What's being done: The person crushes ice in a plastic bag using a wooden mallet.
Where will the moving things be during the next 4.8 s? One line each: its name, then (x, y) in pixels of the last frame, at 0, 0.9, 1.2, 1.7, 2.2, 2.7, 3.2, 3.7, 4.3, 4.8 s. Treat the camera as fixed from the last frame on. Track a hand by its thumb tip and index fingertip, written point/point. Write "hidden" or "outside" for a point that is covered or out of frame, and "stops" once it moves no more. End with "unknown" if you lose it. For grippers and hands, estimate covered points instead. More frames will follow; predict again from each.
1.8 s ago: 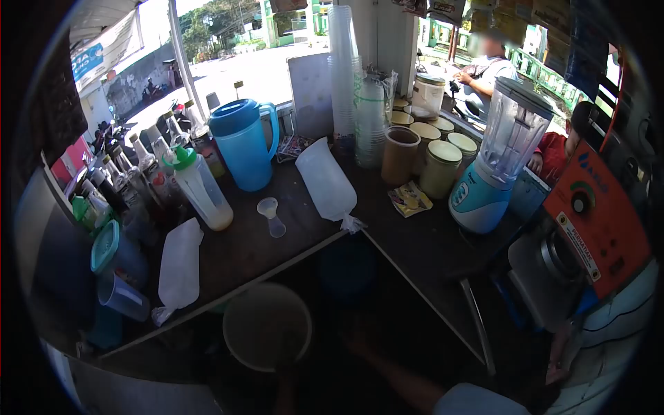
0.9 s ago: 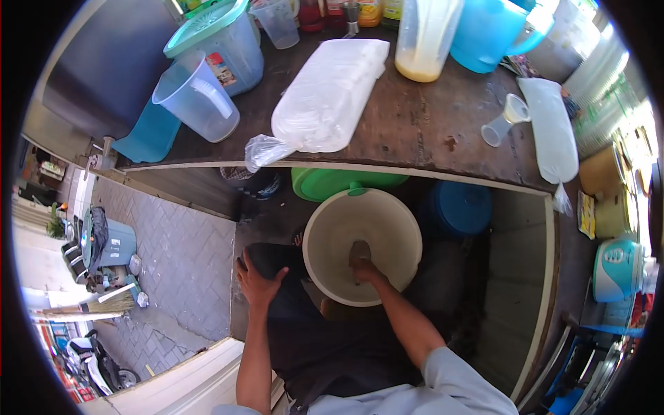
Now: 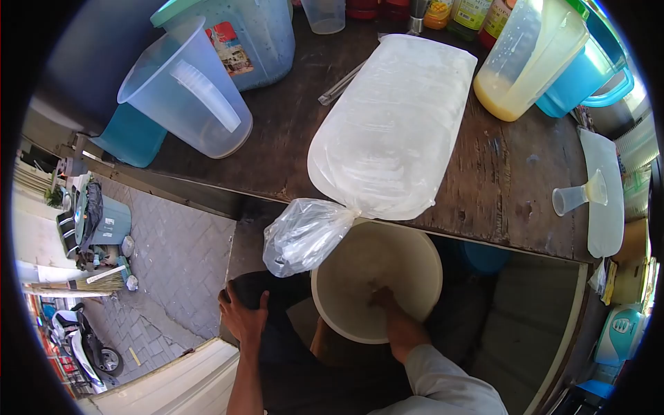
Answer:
small metal scoop: (376, 293) (374, 248) (400, 267) (347, 285) (389, 269) (377, 270) (381, 275) (376, 274) (398, 282) (398, 286)
left hand: (263, 295)/(226, 282) (272, 292)/(233, 279) (278, 290)/(238, 277) (286, 284)/(244, 269) (316, 276)/(273, 255) (294, 279)/(251, 263) (288, 280)/(245, 267) (291, 281)/(247, 268) (308, 278)/(264, 260) (314, 285)/(291, 269)
right hand: (368, 298)/(373, 287) (373, 256)/(374, 259) (402, 274)/(404, 271) (345, 290)/(347, 287) (393, 281)/(397, 274) (378, 275)/(388, 271) (380, 277)/(389, 276) (380, 277)/(384, 276) (392, 274)/(398, 273) (309, 232)/(313, 163)

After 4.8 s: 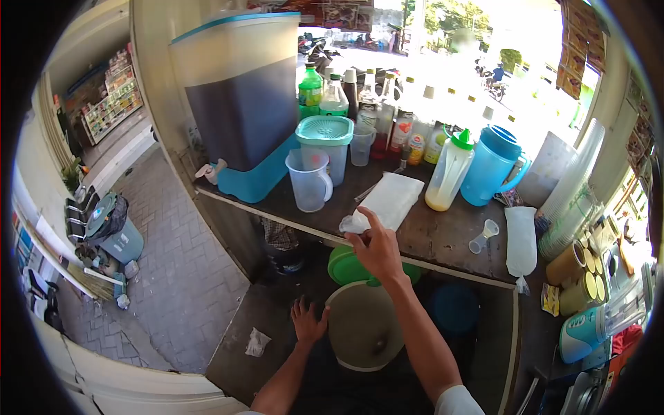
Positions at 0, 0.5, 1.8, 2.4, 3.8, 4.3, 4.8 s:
knotted plastic bag of ice: (389, 201) (394, 239) (349, 344) (370, 329) (379, 361) (372, 358) (363, 352)
metal-handled mallet: (529, 394) (529, 394) (507, 368) (411, 358) (431, 366) (410, 364) (402, 345)
left hand: (327, 308)/(311, 300) (342, 278)/(376, 279) (328, 333)/(363, 338) (339, 330)/(379, 322) (377, 347)/(376, 344) (376, 353)/(371, 344) (360, 331)/(367, 339)
right hand: (355, 234)/(360, 212) (378, 285)/(389, 288) (499, 381)/(487, 388) (376, 371)/(397, 370) (424, 374)/(423, 379) (400, 373)/(397, 375) (395, 357)/(403, 346)

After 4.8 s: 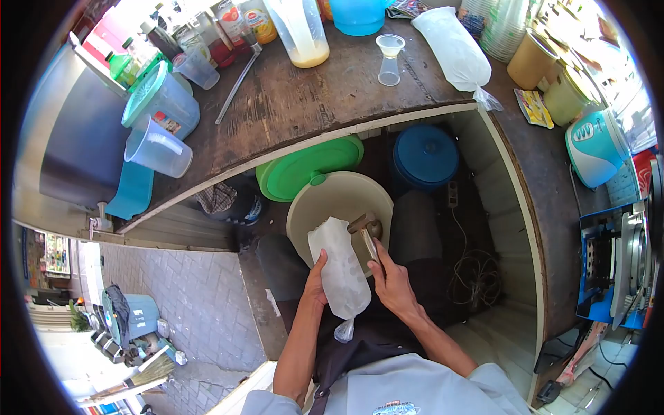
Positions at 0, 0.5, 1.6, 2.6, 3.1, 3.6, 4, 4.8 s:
knotted plastic bag of ice: (340, 269) (335, 271) (340, 266) (339, 266) (336, 267) (336, 273) (335, 276) (331, 254)
metal-handled mallet: (370, 245) (381, 233) (399, 233) (378, 236) (378, 237) (370, 238) (373, 231) (373, 249)
left hand: (321, 249)/(341, 248) (318, 251)/(336, 254) (329, 247)/(341, 250) (324, 247)/(340, 249) (323, 251)/(349, 250) (342, 265)/(353, 255) (343, 269)/(356, 256) (319, 260)/(332, 254)
right hand: (372, 262)/(377, 242) (380, 253)/(386, 234) (396, 251)/(406, 232) (380, 255)/(387, 237) (376, 242)/(373, 230) (377, 253)/(379, 249) (378, 247)/(383, 245) (363, 278)/(369, 260)

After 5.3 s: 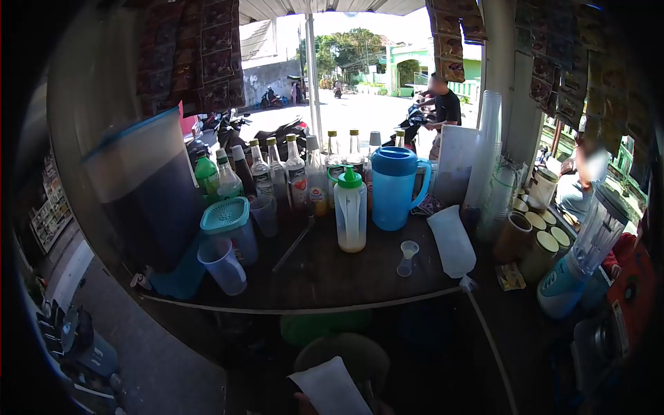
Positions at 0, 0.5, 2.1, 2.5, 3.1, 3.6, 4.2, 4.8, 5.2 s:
knotted plastic bag of ice: (332, 390) (336, 394) (330, 389) (340, 387) (335, 389) (339, 394) (333, 393) (343, 399) (342, 392)
metal-handled mallet: (370, 396) (383, 392) (470, 343) (363, 399) (505, 359) (377, 391) (369, 382) (376, 372) (362, 395)
left hand: (295, 392)/(319, 381) (305, 382)/(333, 377) (312, 379)/(334, 378) (311, 375)/(340, 372) (309, 379)/(341, 375) (319, 391)/(349, 386) (342, 407)/(338, 395) (349, 414)/(342, 399) (347, 408)/(342, 394)
right hand: outside/(365, 398) (374, 405)/(380, 397) (467, 357)/(448, 355) (366, 413)/outside (494, 363)/(474, 361) (363, 410)/(373, 412) (371, 397)/(373, 406) (378, 390)/(382, 397) (364, 407)/(371, 412)

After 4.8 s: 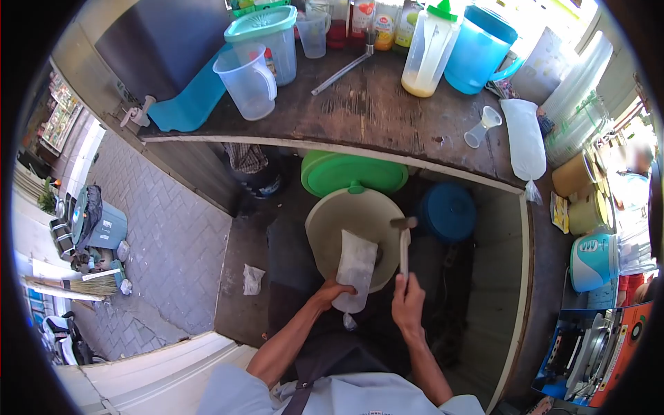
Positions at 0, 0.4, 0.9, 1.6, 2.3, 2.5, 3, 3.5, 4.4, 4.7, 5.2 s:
knotted plastic bag of ice: (354, 272) (355, 263) (351, 254) (357, 261) (359, 263) (355, 258) (372, 250) (353, 258) (356, 254) (366, 256) (363, 250)
metal-handled mallet: (405, 252) (377, 274) (386, 266) (390, 274) (391, 269) (386, 269) (410, 258) (438, 290) (436, 247) (426, 258) (437, 255)
left hand: (355, 294)/(351, 271) (356, 286)/(354, 266) (350, 270)/(351, 257) (361, 279)/(354, 256) (357, 277)/(363, 267) (361, 274)/(351, 253) (360, 274)/(361, 248) (360, 277)/(347, 257) (346, 275)/(342, 244) (346, 275)/(355, 242) (364, 260)/(359, 246)
right hand: (400, 276)/(401, 286) (375, 290)/(380, 299) (356, 293)/(377, 291) (385, 294)/(378, 306) (388, 289)/(384, 300) (368, 292)/(377, 296) (374, 295)/(394, 282) (412, 298)/(406, 302) (431, 269)/(416, 281) (425, 272)/(413, 286) (427, 278)/(418, 288)

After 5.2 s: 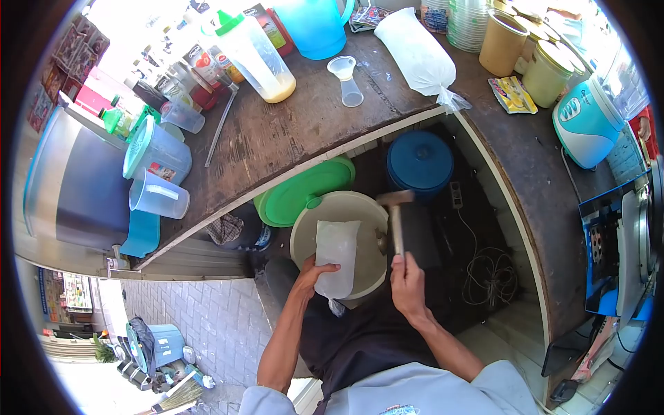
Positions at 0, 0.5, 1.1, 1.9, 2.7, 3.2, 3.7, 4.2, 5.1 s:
knotted plastic bag of ice: (336, 258) (325, 260) (338, 268) (331, 283) (329, 269) (322, 262) (324, 259) (320, 254) (318, 266)
metal-handled mallet: (397, 228) (408, 239) (369, 260) (352, 271) (361, 256) (363, 278) (351, 282) (368, 284) (431, 258)
left hand: (338, 268)/(334, 254) (328, 271)/(325, 259) (346, 279)/(336, 263) (296, 268)/(315, 257) (310, 275)/(337, 263) (300, 274)/(328, 258) (302, 269)/(328, 254) (305, 268)/(329, 252) (291, 274)/(325, 251)
right hand: (397, 257)/(396, 270) (391, 264)/(391, 274) (350, 294)/(371, 283) (356, 299)/(358, 291) (353, 286)/(366, 280) (368, 302)/(376, 306) (359, 305)/(368, 307) (372, 306)/(380, 315) (435, 265)/(417, 284)

